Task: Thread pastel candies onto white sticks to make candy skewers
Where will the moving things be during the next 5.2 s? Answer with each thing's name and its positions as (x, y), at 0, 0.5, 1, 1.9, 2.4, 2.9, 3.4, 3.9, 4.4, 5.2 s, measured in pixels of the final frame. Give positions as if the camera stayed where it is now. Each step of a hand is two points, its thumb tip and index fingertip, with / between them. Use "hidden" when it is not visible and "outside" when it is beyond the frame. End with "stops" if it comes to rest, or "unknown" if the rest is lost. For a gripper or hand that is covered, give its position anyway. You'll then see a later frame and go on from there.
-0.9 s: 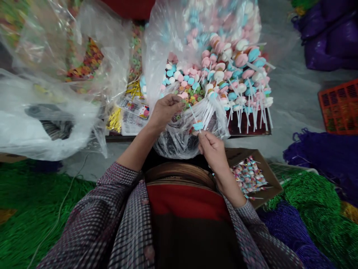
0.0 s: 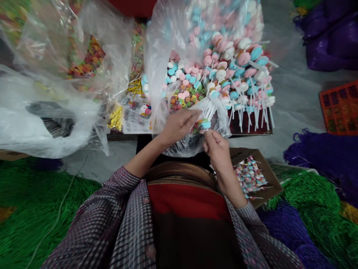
white stick with blue candy: (206, 125) (208, 124) (199, 126) (208, 125) (208, 125) (207, 106) (211, 107) (206, 110) (201, 133) (204, 135)
green gummy ring: (204, 120) (207, 120) (198, 123) (208, 121) (208, 121) (206, 101) (210, 102) (206, 105) (199, 129) (201, 131)
yellow gummy ring: hidden hidden (187, 101) (208, 118) (208, 118) (205, 98) (210, 99) (206, 102) (198, 126) (199, 129)
pink marshmallow candy: hidden hidden hidden (185, 94) (187, 93) (191, 109) (196, 116) (198, 116) (188, 110) (193, 113)
left hand: (195, 115)/(199, 114) (182, 105)/(182, 106) (186, 97)/(185, 101) (181, 97)/(182, 95) (186, 93)/(185, 93) (198, 109)/(192, 110) (200, 115)/(203, 113) (197, 114)/(202, 115) (190, 109)/(192, 103) (192, 115)/(196, 108)
right hand: (205, 129)/(198, 134) (207, 130)/(200, 134) (198, 132)/(193, 139) (208, 131)/(199, 135) (208, 130)/(199, 135) (200, 111)/(200, 121) (202, 111)/(198, 114) (196, 114)/(195, 118) (200, 139)/(193, 141) (203, 142)/(196, 145)

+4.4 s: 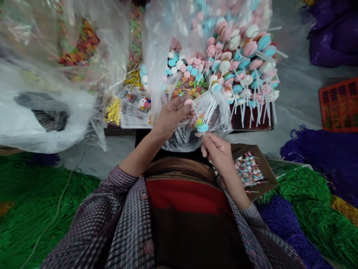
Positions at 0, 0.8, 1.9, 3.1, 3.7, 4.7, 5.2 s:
white stick with blue candy: (202, 128) (205, 130) (216, 124) (210, 124) (203, 123) (203, 127) (201, 123)
green gummy ring: (201, 124) (202, 127) (215, 119) (209, 120) (201, 119) (201, 123) (200, 120)
yellow gummy ring: (200, 121) (200, 124) (215, 118) (209, 119) (201, 118) (201, 122) (199, 118)
pink marshmallow candy: (189, 104) (194, 108) (214, 113) (208, 115) (200, 114) (199, 118) (198, 115)
orange gummy ring: hidden hidden hidden hidden (193, 95) (193, 102) (196, 110)
left hand: (191, 102)/(193, 97) (194, 110)/(197, 102) (188, 96)/(185, 99) (188, 88)/(188, 91) (190, 97)/(190, 97) (192, 102)/(192, 102) (193, 107)/(197, 102)
right hand: (201, 134)/(194, 136) (204, 137)/(197, 140) (212, 128)/(205, 134) (209, 127)/(201, 134) (202, 126)/(196, 135) (201, 129)/(197, 139) (199, 126)/(194, 135)

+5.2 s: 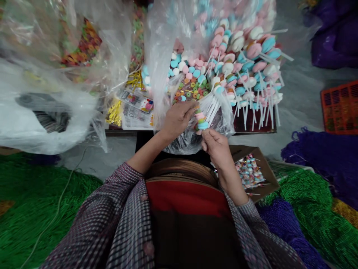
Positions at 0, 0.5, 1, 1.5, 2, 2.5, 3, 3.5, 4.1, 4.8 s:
white stick with blue candy: (203, 126) (213, 124) (215, 125) (217, 125) (216, 125) (213, 122) (205, 120) (210, 121) (203, 115) (210, 109)
green gummy ring: (202, 122) (213, 120) (215, 121) (216, 121) (216, 121) (212, 118) (202, 116) (209, 117) (200, 111) (209, 103)
yellow gummy ring: (201, 120) (213, 118) (215, 119) (216, 119) (216, 119) (211, 117) (202, 115) (208, 116) (200, 109) (208, 101)
pink marshmallow candy: (200, 117) (213, 115) (215, 115) (216, 116) (216, 116) (211, 113) (200, 111) (207, 112) (198, 105) (208, 96)
orange gummy ring: (198, 111) (214, 109) (215, 109) (217, 110) (216, 110) (211, 107) (198, 106) (206, 105) (196, 100) (208, 89)
blue marshmallow candy: hidden hidden hidden hidden hidden (181, 69) (189, 93) (188, 95) (188, 100) (197, 111)
white marshmallow candy: hidden hidden hidden hidden hidden (186, 68) (194, 94) (184, 97) stops
left hand: (195, 108)/(199, 104) (191, 93)/(193, 91) (184, 97)/(184, 96) (168, 64)/(173, 64) (174, 74)/(176, 72) (180, 72)/(185, 64) (189, 85)/(194, 89) (187, 87)/(194, 95) (186, 92)/(187, 89) (197, 106)/(193, 107)
right hand: (201, 128)/(196, 137) (211, 127)/(205, 132) (214, 129)/(206, 135) (215, 128)/(207, 135) (215, 128)/(206, 134) (212, 126)/(203, 134) (202, 124)/(204, 138) (207, 125)/(206, 136) (200, 120)/(202, 132) (202, 115)/(202, 124)

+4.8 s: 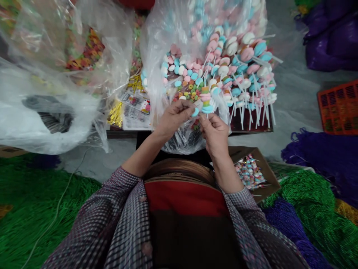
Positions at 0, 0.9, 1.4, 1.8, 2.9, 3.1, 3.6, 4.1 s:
white stick with blue candy: (208, 109) (211, 115) (202, 131) (200, 131) (202, 129) stops
green gummy ring: (206, 104) (210, 111) (199, 128) (198, 127) (201, 125) stops
yellow gummy ring: (206, 102) (210, 109) (199, 126) (198, 126) (200, 123) stops
pink marshmallow candy: (205, 97) (210, 104) (197, 123) (196, 123) (199, 120) stops
orange gummy ring: (205, 90) (209, 98) (196, 118) (194, 118) (198, 115) (200, 114) (198, 114) (197, 114)
blue marshmallow candy: (196, 111) (191, 107) (189, 101) (189, 104) (197, 109) (199, 109) (197, 108) (195, 108)
white marshmallow candy: (183, 98) (183, 98) (183, 98) (183, 98) (183, 98) (185, 99) (191, 101) (188, 100)
left hand: (196, 107)/(192, 108) (191, 105)/(190, 104) (186, 99)/(188, 98) (189, 103)/(188, 103) (192, 106)/(195, 102) (191, 99)/(187, 98) (188, 91)/(190, 95) (189, 96)/(188, 98)
right hand: (200, 115)/(200, 124) (209, 121)/(202, 129) (200, 136)/(195, 142) (198, 136)/(194, 143) (200, 132)/(194, 138) (203, 132)/(196, 138) stops

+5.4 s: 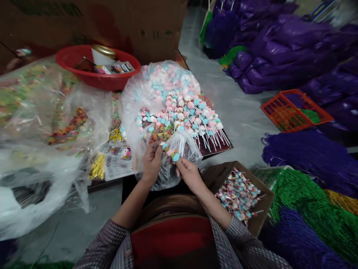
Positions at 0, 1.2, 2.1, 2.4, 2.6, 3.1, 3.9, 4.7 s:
white stick: hidden hidden (183, 150) (185, 151) (178, 152) (175, 170) (182, 157) (186, 157)
left hand: (160, 145)/(160, 143) (154, 144)/(155, 141) (155, 143)/(157, 140) (161, 147)/(164, 144) (170, 158)/(177, 152) (169, 158)/(173, 155) (152, 127)/(155, 129) (153, 122)/(154, 120)
right hand: (173, 160)/(175, 172) (185, 147)/(178, 147) (187, 149)/(176, 147) (183, 153)/(176, 149) (178, 152)/(172, 146) (167, 163)/(165, 166) (180, 159)/(175, 157) (184, 159)/(179, 159)

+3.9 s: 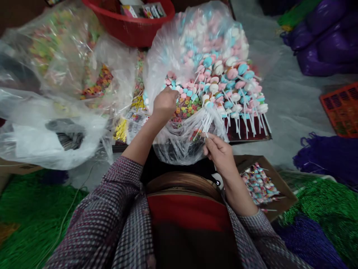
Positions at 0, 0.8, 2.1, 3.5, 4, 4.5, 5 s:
white stick: (206, 136) (210, 137) (207, 127) (196, 142) (197, 142) (197, 142) (197, 135)
blue and white marshmallow candy: hidden (177, 90) (193, 124) (188, 123) (186, 123) (190, 128) (197, 133)
left hand: (175, 98)/(178, 101) (176, 94)/(178, 91) (194, 124)/(189, 123) (188, 122)/(190, 121) (188, 125)/(188, 119) (191, 131)/(193, 124) (194, 133)/(199, 128)
right hand: (204, 138)/(197, 135) (208, 138)/(200, 137) (195, 122)/(195, 129) (192, 143)/(185, 144) (192, 144)/(186, 148) (192, 140)/(188, 149) (197, 136)/(199, 148)

